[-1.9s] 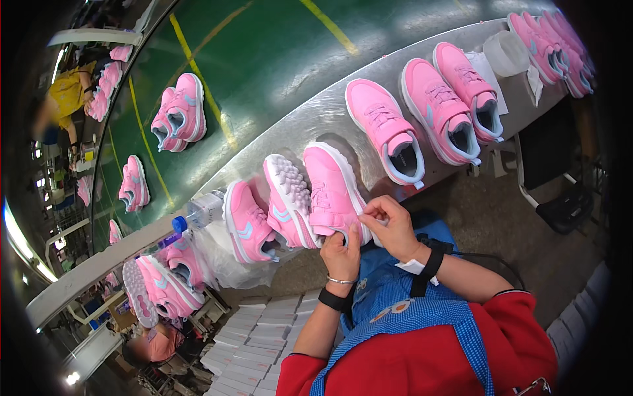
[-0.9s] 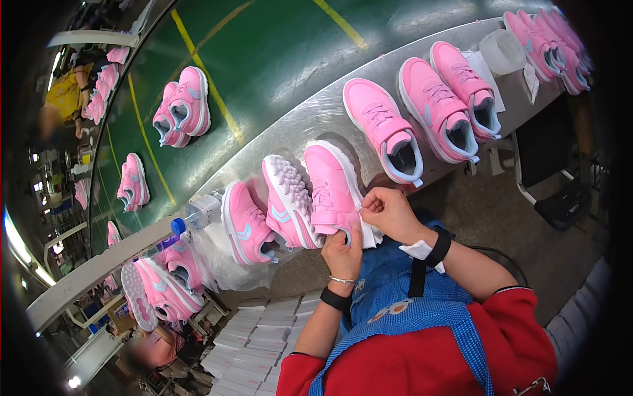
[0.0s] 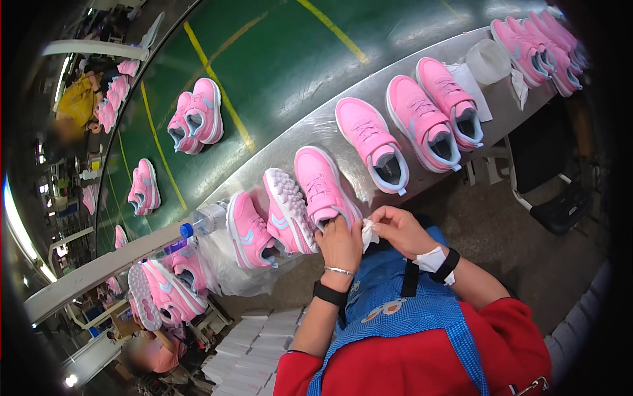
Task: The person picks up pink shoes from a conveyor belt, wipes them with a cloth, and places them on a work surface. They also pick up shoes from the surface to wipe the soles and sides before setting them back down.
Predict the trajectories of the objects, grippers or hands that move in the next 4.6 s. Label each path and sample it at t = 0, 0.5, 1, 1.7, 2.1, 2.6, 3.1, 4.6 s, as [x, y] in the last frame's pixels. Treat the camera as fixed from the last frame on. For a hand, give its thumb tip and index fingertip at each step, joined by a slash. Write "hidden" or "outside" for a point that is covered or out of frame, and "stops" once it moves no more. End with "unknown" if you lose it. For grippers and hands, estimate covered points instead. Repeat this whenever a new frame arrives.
pink sneaker: [322, 188] [322, 188] [322, 188] [322, 188] [322, 188] [322, 188] [315, 198] [312, 198]
white wiping cloth: [369, 234] [322, 263] [259, 260] [229, 230] [237, 242] [382, 249] [349, 230] [343, 237]
clear plastic bottle with blue cap: [209, 220] [209, 220] [209, 222] [178, 227] [190, 219] [205, 215] stops
left hand: [356, 222]/[345, 225] [247, 251]/[225, 248] [228, 219]/[198, 209] [202, 231]/[198, 208] [211, 215]/[182, 207] [273, 254]/[249, 238] [323, 239]/[312, 237] [322, 244]/[312, 245]
right hand: [372, 227]/[370, 225] [326, 248]/[319, 243] [248, 245]/[248, 242] [221, 218]/[224, 217] [234, 226]/[235, 224] [380, 235]/[378, 234] [347, 223]/[347, 222] [332, 220]/[334, 219]

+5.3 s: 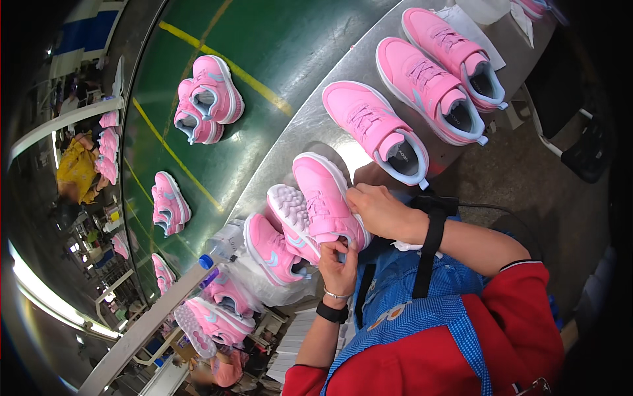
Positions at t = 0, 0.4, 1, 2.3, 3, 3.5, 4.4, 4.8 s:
pink sneaker: [327, 201] [328, 200] [329, 202] [332, 205] [331, 203] [343, 203] [347, 199] [349, 199]
white wiping cloth: [358, 217] hidden hidden [372, 231] [375, 232] [386, 223] [385, 220] [397, 227]
left hand: [354, 244]/[343, 248] [353, 243]/[344, 248] [351, 244]/[342, 247] [347, 245]/[336, 248] [353, 245]/[342, 246] [353, 243]/[339, 246] [369, 237]/[358, 242] [368, 237]/[357, 241]
right hand: [356, 208]/[356, 206] [357, 207]/[358, 206] [357, 211]/[356, 209] [353, 208]/[356, 206] [356, 213]/[358, 209] [371, 204]/[369, 204] [386, 214]/[378, 211] [394, 214]/[393, 213]

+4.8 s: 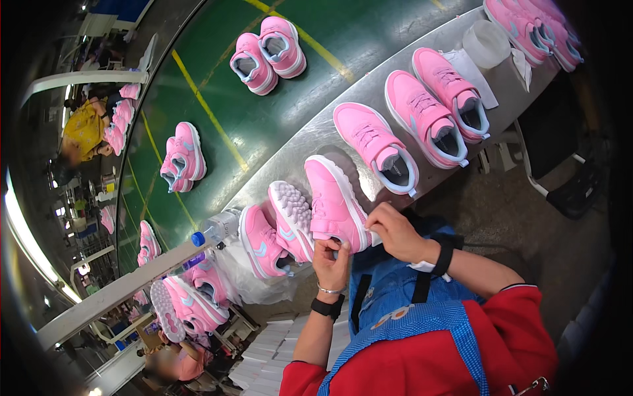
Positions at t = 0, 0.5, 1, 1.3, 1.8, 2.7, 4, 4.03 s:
pink sneaker: [335, 203] [337, 177] [345, 170] [342, 106] outside stops
pink sneaker: [376, 148] [376, 148] [372, 142] [395, 91] outside outside stops
white wiping cloth: [375, 237] [432, 229] [432, 191] [431, 163] outside outside [366, 142] [364, 143]
pink sneaker: [253, 64] [253, 64] [253, 64] [253, 64] [253, 64] [244, 34] [285, 201] [287, 203]
pink sneaker: [282, 48] [282, 48] [282, 48] [282, 48] [282, 48] [289, 40] [344, 161] [344, 163]
left hand: [347, 243]/[336, 246] [371, 218]/[362, 210] [365, 209]/[344, 190] [355, 168]/[291, 136] outside [297, 81]/[277, 61] [325, 215]/[302, 218] [329, 217]/[309, 217]
right hand: [374, 225]/[373, 223] [427, 203]/[419, 180] [399, 199]/[397, 191] [412, 171]/[411, 157] [418, 0]/outside outside [365, 185]/[362, 146] [367, 183]/[362, 147]

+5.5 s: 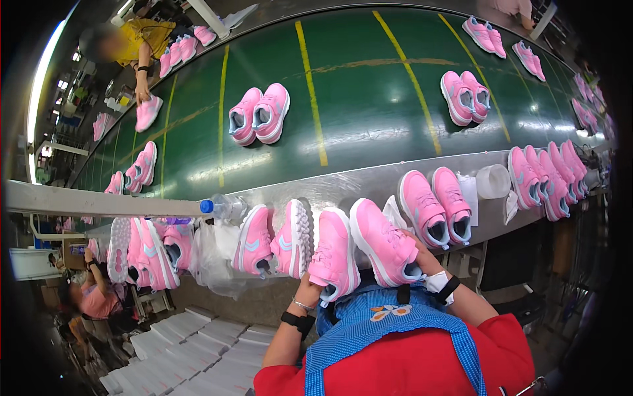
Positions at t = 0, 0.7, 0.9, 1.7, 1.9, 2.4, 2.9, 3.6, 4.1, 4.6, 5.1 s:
white wiping cloth: [394, 212] [394, 212] [394, 212] [394, 212] [393, 216] [378, 256] [364, 263] [384, 205] stops
pink sneaker: [333, 253] [331, 263] [332, 264] [328, 230] [328, 230] [328, 230] [328, 230] [328, 230] [324, 236] [322, 231] [323, 237]
pink sneaker: [385, 243] [380, 252] [379, 252] [360, 257] [355, 264] [378, 277] [376, 280] [373, 239] [360, 236] [369, 229] [359, 224]
left hand: [326, 279]/[327, 264] [325, 292]/[325, 274] [323, 293]/[325, 276] [342, 275]/[343, 262] [343, 280]/[342, 264] [365, 281]/[365, 269] [364, 283]/[364, 275] [360, 261]/[377, 264] [332, 268]/[325, 263] [338, 268]/[297, 251] [335, 265]/[323, 253]
right hand: [403, 248]/[395, 229] [393, 257]/[379, 259] [391, 260]/[375, 260] [376, 273]/[367, 255] [396, 250]/[392, 228] [378, 256]/[377, 248] [368, 257]/[369, 254] [386, 257]/[396, 230] [372, 258]/[379, 232] [383, 253]/[388, 223] [374, 248]/[382, 223]

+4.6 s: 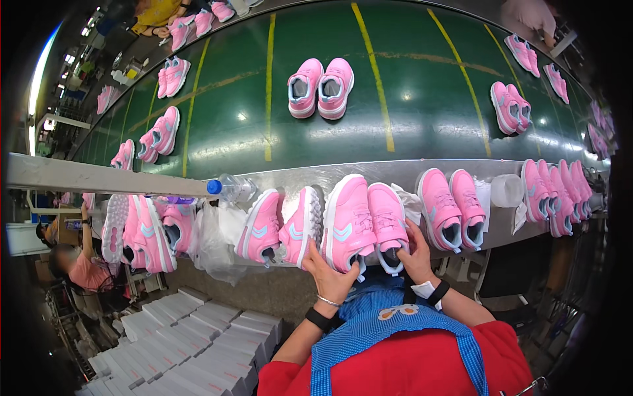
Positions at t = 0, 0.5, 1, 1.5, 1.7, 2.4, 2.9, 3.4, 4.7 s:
pink sneaker: [348, 224] [343, 230] [354, 224] [377, 208] [376, 186] [417, 114] [454, 53] [468, 67] [468, 67]
pink sneaker: [389, 226] [381, 219] [386, 208] [409, 192] [423, 169] [448, 119] [476, 52] [488, 72] [488, 72]
pink sneaker: [305, 88] [305, 88] [305, 88] [305, 88] [305, 88] [305, 88] [305, 88] [317, 93] [340, 223]
pink sneaker: [334, 89] [334, 89] [334, 89] [334, 89] [334, 89] [334, 89] [334, 89] [373, 78] [389, 222]
left hand: [352, 263]/[311, 241] [347, 259]/[335, 246] [338, 250]/[337, 237] [357, 234]/[364, 210] [378, 216]/[347, 180] [389, 171]/[392, 165] [422, 109]/[403, 87] [340, 126]/[337, 108] [323, 238]/[329, 232]
right hand: [398, 251]/[406, 221] [390, 245]/[399, 221] [376, 270]/[378, 251] [386, 260]/[386, 237] [394, 241]/[395, 231] [418, 183]/[419, 179] [461, 93]/[455, 89] [444, 138]/[439, 128] [392, 244]/[388, 228]

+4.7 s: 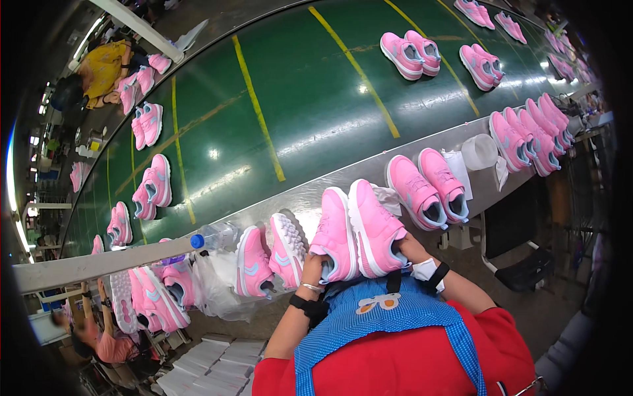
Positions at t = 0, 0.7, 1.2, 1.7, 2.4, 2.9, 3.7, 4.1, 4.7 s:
pink sneaker: [334, 236] [333, 240] [335, 251] [337, 248] [338, 246] [336, 253] [309, 218] [306, 196] [321, 218]
pink sneaker: [377, 228] [380, 226] [391, 235] [383, 233] [372, 230] [376, 232] [368, 188] [359, 164] [365, 164]
left hand: [323, 254]/[327, 247] [321, 259]/[328, 247] [330, 270]/[318, 243] [336, 281]/[318, 252] [330, 261]/[311, 249] [317, 252]/[317, 246] [276, 213]/[293, 210] [275, 189]/[292, 184] [310, 235]/[314, 229]
right hand: [387, 241]/[380, 227] [392, 238]/[383, 226] [403, 248]/[404, 220] [402, 256]/[401, 224] [386, 247]/[391, 219] [390, 233]/[387, 215] [394, 177]/[376, 179] [385, 151]/[365, 156] [389, 156]/[368, 158]

